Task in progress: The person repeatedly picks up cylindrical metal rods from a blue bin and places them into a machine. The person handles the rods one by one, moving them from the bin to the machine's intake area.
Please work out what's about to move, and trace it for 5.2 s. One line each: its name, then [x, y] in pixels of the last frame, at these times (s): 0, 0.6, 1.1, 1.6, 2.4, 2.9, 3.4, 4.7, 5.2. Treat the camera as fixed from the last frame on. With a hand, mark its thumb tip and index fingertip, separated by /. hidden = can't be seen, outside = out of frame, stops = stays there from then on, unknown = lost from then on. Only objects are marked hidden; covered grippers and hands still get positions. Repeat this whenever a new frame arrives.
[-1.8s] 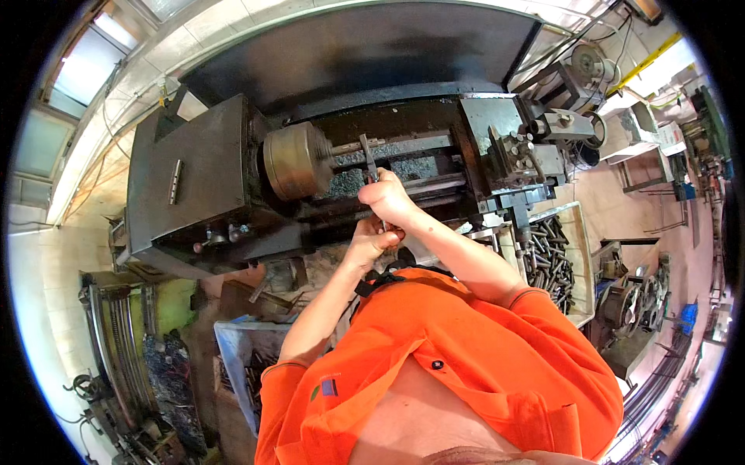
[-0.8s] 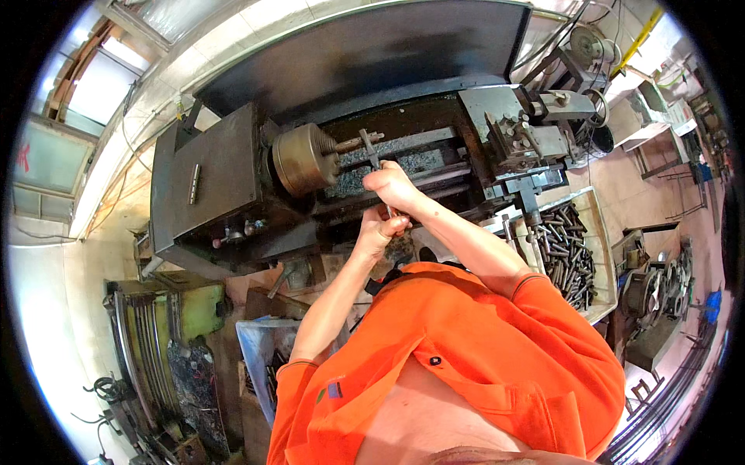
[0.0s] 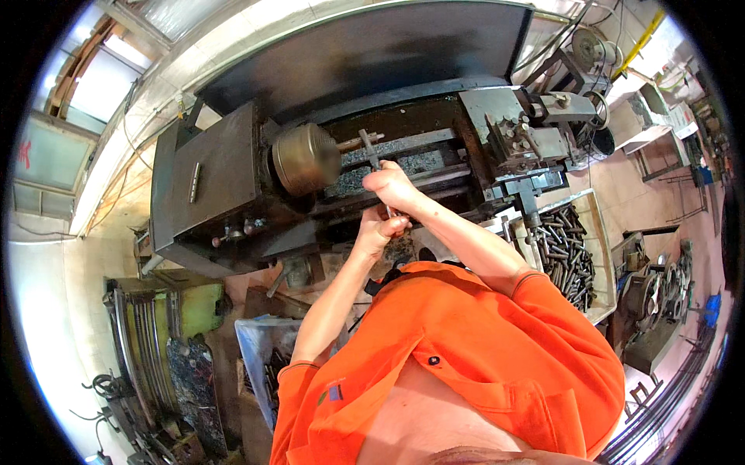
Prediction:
metal pliers: [376, 166] [374, 165] [375, 165] [430, 156] [492, 234] [490, 239] [485, 246] [572, 287] [529, 286]
hollow metal rod: [357, 143] [352, 145] [357, 144] [417, 127] [511, 186] [506, 192] [501, 200] hidden hidden
left hand: [407, 218]/[404, 217] [406, 215]/[402, 216] [407, 217]/[404, 216] [446, 215]/[441, 211] [465, 188]/[478, 187] [471, 206]/[479, 195] [445, 198]/[451, 197] [395, 270]/[387, 257] [343, 305]/[340, 308]
right hand: [370, 181]/[373, 180] [366, 179]/[376, 183] [370, 180]/[375, 184] [420, 170]/[420, 166] [531, 273]/[499, 258] [526, 276]/[495, 265] [525, 279]/[491, 273] [580, 277]/[572, 261] [542, 277]/[518, 267]

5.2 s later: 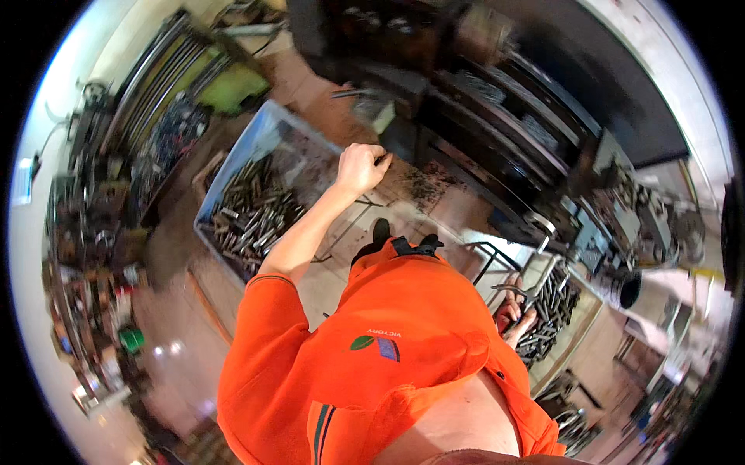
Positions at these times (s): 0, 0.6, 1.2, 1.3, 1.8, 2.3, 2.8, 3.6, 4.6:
metal pliers: [516, 305] [470, 239] [460, 245] [460, 245] [399, 192] [432, 198] [447, 201] [555, 138] [526, 102]
hollow metal rod: hidden hidden hidden hidden [345, 142] [414, 169] [436, 172] [562, 110] [526, 76]
left hand: [389, 157]/[382, 159] [254, 206]/[253, 195] [257, 210]/[258, 209] [256, 209]/[256, 207] [324, 149]/[329, 148] [401, 167]/[403, 165] [425, 167]/[425, 167] [534, 182]/[534, 171] [519, 144]/[511, 151]
right hand: [533, 308]/[521, 283] [487, 236]/[462, 219] [477, 235]/[454, 226] [476, 234]/[454, 225] [402, 216]/[394, 208] [423, 223]/[422, 217] [429, 221]/[434, 225] [542, 137]/[542, 138] [510, 106]/[513, 113]

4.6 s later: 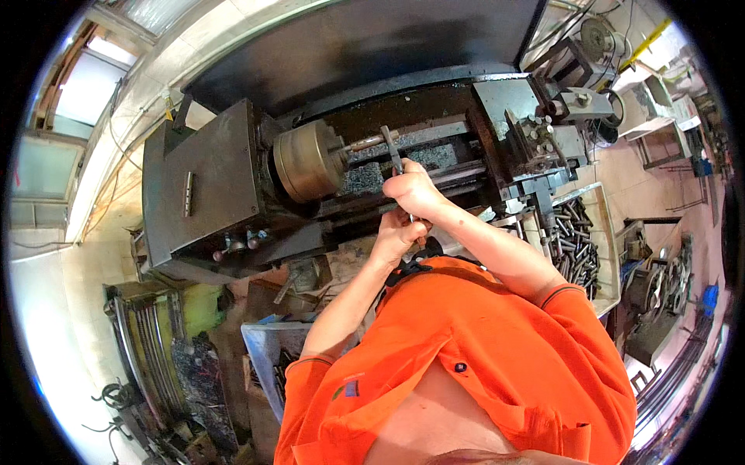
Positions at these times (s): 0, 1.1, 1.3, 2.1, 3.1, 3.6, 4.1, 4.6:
metal pliers: [397, 165] [412, 161] [396, 165] [400, 162] [387, 162] [388, 163] [425, 158] [499, 218]
hollow metal rod: [374, 139] [390, 136] [369, 141] [375, 138] [363, 141] [364, 140] [402, 130] [517, 199]
left hand: [427, 224]/[427, 217] [438, 222]/[434, 218] [433, 223]/[430, 218] [432, 220]/[427, 215] [424, 220]/[419, 214] [423, 218]/[416, 212] [452, 221]/[443, 214] [472, 262]/[457, 211]
right hand: [390, 186]/[397, 181] [404, 183]/[406, 179] [392, 184]/[398, 181] [392, 179]/[396, 177] [383, 179]/[389, 178] [383, 180]/[387, 178] [418, 172]/[419, 170] [485, 229]/[481, 201]

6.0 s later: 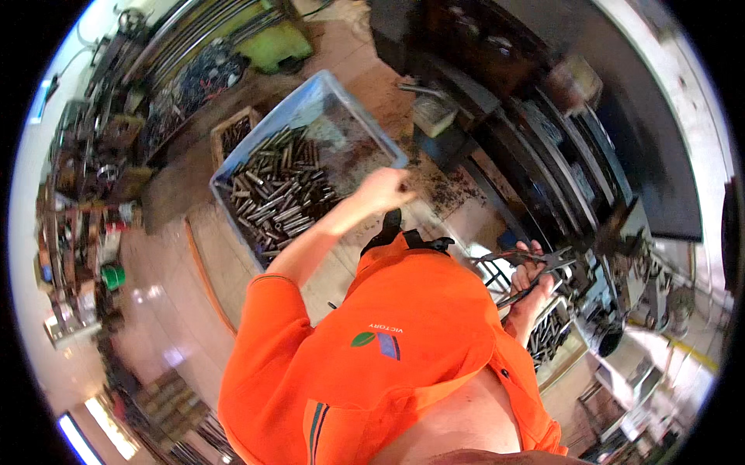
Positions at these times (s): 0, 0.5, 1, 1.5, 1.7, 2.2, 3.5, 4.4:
metal pliers: [536, 267] [502, 236] [499, 232] [475, 202] [482, 212] [497, 222] [594, 201] [586, 159]
hollow metal rod: hidden hidden hidden [429, 145] [473, 161] [498, 190] [609, 176] [592, 133]
left hand: [410, 195]/[405, 179] [286, 149]/[286, 147] [281, 157]/[278, 157] [408, 140]/[415, 147] [459, 153]/[460, 163] [496, 179]/[492, 188] [567, 241]/[568, 226] [571, 205]/[562, 202]
right hand: [549, 270]/[535, 246] [513, 233]/[497, 218] [507, 232]/[493, 218] [468, 230]/[459, 206] [471, 241]/[466, 226] [475, 246]/[481, 242] [583, 200]/[584, 201] [573, 160]/[574, 164]

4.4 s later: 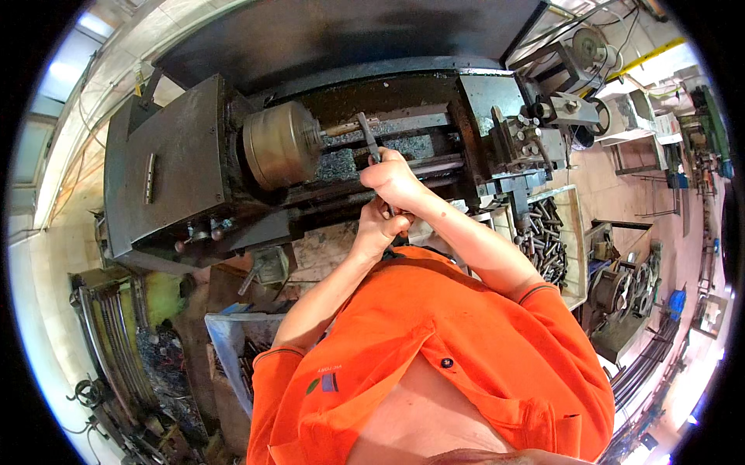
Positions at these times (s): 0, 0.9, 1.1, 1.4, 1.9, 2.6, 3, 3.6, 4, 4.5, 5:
metal pliers: [375, 155] [372, 156] [378, 154] [387, 152] [371, 153] [385, 149] [389, 146] [389, 148] [457, 182] [530, 253] [554, 284]
hollow metal rod: [350, 127] [348, 128] [358, 126] [368, 126] [351, 126] [362, 122] [370, 120] [369, 122] [468, 150] [555, 243] hidden
left hand: [410, 216]/[406, 210] [409, 223]/[399, 217] [406, 223]/[397, 214] [415, 220]/[406, 211] [406, 219]/[399, 210] [414, 212]/[409, 209] [418, 208]/[414, 206] [419, 213]/[414, 207] [449, 243]/[427, 202] [494, 290]/[497, 253] [428, 288]/[415, 272]
right hand: [369, 175]/[374, 171] [367, 173]/[370, 172] [368, 172]/[373, 170] [375, 169]/[377, 168] [364, 170]/[368, 170] [374, 164]/[379, 171] [383, 160]/[387, 166] [382, 160]/[384, 166] [446, 206]/[434, 178] [517, 260]/[512, 248] [567, 278]/[549, 260]

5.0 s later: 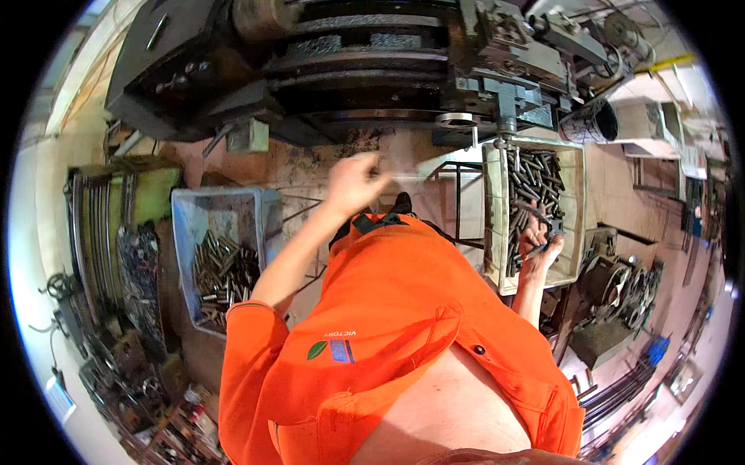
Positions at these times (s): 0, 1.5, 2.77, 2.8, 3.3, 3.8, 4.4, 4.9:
metal pliers: [542, 232] [405, 188] [346, 166] [346, 165] [395, 106] [402, 43] [382, 27] [361, 28]
hollow metal rod: hidden hidden [314, 150] [314, 150] [381, 71] [387, 12] [368, 3] [346, 7]
left hand: [388, 175]/[378, 157] [226, 246]/[228, 246] [298, 159]/[305, 149] [298, 159]/[306, 149] [376, 173]/[379, 148] [411, 97]/[412, 84] [392, 73]/[396, 77] [369, 72]/[376, 77]
right hand: [559, 228]/[541, 203] [415, 174]/[390, 177] [344, 198]/[353, 194] [344, 198]/[354, 194] [382, 119]/[379, 114] [392, 52]/[395, 51] [369, 41]/[377, 42] [349, 43]/[359, 44]

